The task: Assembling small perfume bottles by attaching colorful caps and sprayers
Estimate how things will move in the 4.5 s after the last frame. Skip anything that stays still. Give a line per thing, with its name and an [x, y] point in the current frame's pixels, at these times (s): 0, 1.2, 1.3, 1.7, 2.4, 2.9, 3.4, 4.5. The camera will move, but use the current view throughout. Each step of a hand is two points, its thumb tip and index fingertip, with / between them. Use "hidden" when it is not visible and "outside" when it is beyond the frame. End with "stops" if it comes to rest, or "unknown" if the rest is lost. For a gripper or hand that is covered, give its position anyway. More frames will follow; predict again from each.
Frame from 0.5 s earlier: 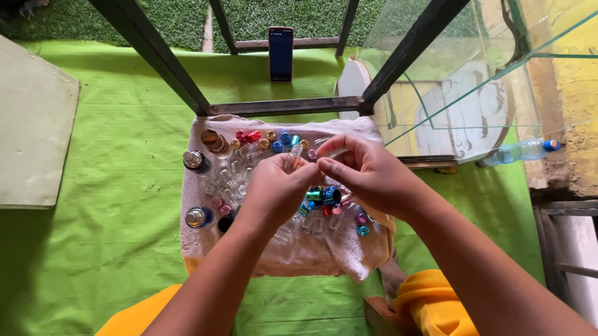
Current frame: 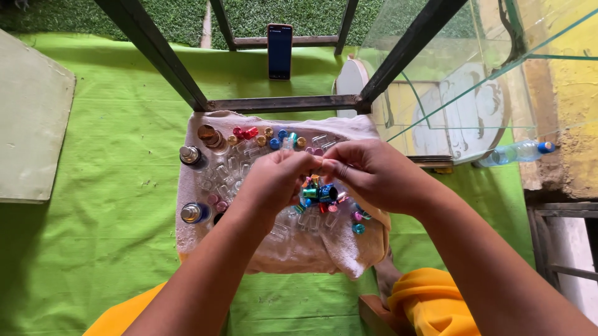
small clear glass bottle: [288, 147] [293, 149] [299, 154] [297, 154] [297, 156] [295, 157] [280, 145] [288, 146]
left hand: [316, 162]/[311, 171] [322, 165]/[317, 171] [321, 166]/[318, 173] [324, 170]/[327, 174] [325, 158]/[325, 177] [327, 164]/[328, 165] [320, 157]/[323, 149] [326, 160]/[324, 159]
right hand: [324, 163]/[320, 179] [333, 169]/[330, 171] [339, 166]/[335, 171] [337, 172]/[335, 177] [331, 180]/[330, 179] [334, 172]/[337, 167] [329, 165]/[331, 161] [335, 169]/[334, 162]

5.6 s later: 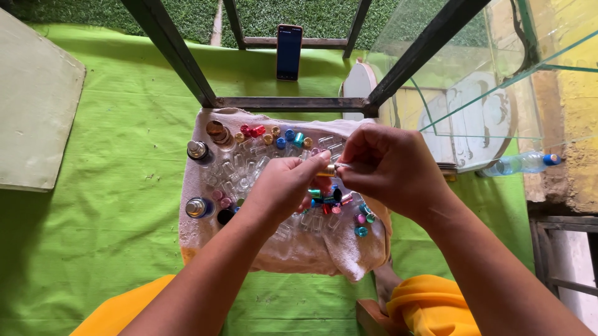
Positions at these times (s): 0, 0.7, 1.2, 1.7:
left hand: [328, 159]/[325, 179] [329, 154]/[331, 176] [339, 155]/[337, 156] [334, 153]/[333, 166]
right hand: [335, 176]/[345, 164] [337, 173]/[342, 160] [336, 163]/[346, 154] [336, 176]/[340, 170]

